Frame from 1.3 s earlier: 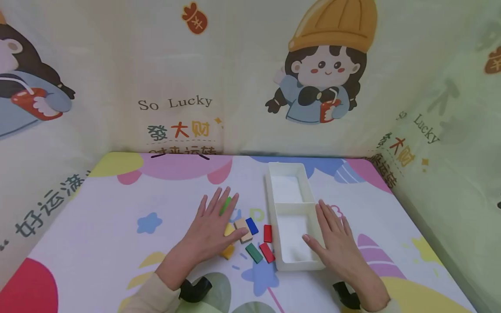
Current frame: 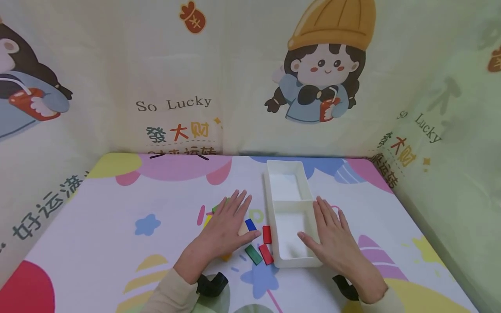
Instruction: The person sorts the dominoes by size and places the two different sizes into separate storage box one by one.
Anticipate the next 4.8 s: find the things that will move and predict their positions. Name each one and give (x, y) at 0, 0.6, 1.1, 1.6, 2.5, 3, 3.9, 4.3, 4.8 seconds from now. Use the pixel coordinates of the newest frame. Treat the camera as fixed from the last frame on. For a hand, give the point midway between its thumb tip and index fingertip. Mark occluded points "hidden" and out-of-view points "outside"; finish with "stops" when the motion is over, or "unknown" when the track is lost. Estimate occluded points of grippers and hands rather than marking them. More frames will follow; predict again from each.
red domino: (267, 234) (267, 234) (266, 232) (265, 230) (264, 226) (265, 215) (269, 207) (281, 210) (292, 212)

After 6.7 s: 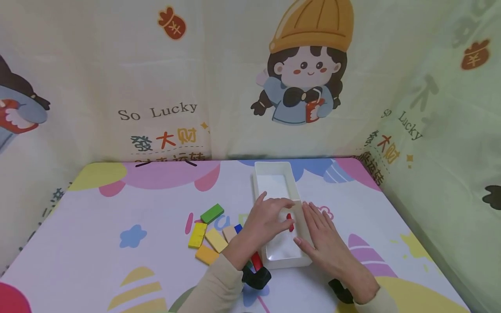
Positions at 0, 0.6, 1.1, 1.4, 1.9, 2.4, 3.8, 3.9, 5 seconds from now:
red domino: (257, 261) (257, 261) (257, 261) (257, 261) (257, 261) (257, 261) (254, 248) (252, 242) (262, 217)
left hand: (294, 214) (292, 222) (288, 214) (262, 213) (254, 234) (262, 260) (257, 250) (255, 246) (265, 220)

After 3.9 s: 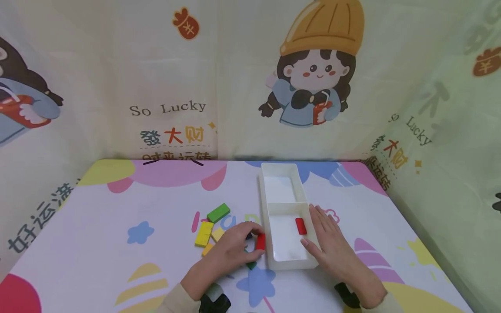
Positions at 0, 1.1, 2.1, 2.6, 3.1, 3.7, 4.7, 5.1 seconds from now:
red domino: (260, 242) (271, 217) (292, 219) (295, 221) (294, 225) (293, 231) stops
left hand: (263, 246) (274, 220) (297, 223) (300, 223) (303, 226) (288, 216) (250, 218) (251, 224)

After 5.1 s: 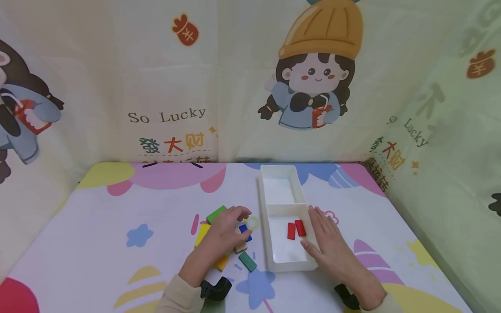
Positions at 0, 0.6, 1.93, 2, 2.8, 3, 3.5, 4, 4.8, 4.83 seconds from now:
blue domino: (245, 232) (245, 233) (247, 229) (247, 228) (253, 220) (256, 218) (265, 216) (269, 217) (276, 219) (277, 219)
left hand: (250, 225) (250, 233) (252, 228) (253, 228) (258, 219) (260, 218) (270, 215) (273, 217) (282, 219) (282, 219)

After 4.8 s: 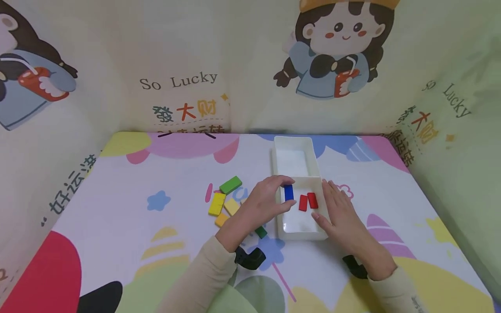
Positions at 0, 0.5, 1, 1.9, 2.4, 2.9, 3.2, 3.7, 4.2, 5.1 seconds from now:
blue domino: (289, 192) (294, 192) (296, 194) (298, 197) (296, 205) stops
left hand: (295, 194) (300, 193) (302, 196) (305, 199) (303, 191) (284, 188) (273, 195) (264, 209) (261, 224) (267, 234)

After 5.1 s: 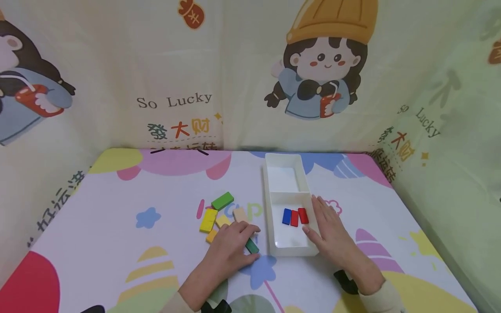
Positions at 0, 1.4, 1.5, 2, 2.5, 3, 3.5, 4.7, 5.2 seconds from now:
dark green domino: (251, 246) (254, 236) (254, 234) (257, 227) (259, 217) (268, 211) (281, 208) (282, 210) (281, 215)
left hand: (259, 246) (259, 239) (259, 238) (263, 229) (264, 218) (273, 211) (287, 209) (289, 212) (289, 207)

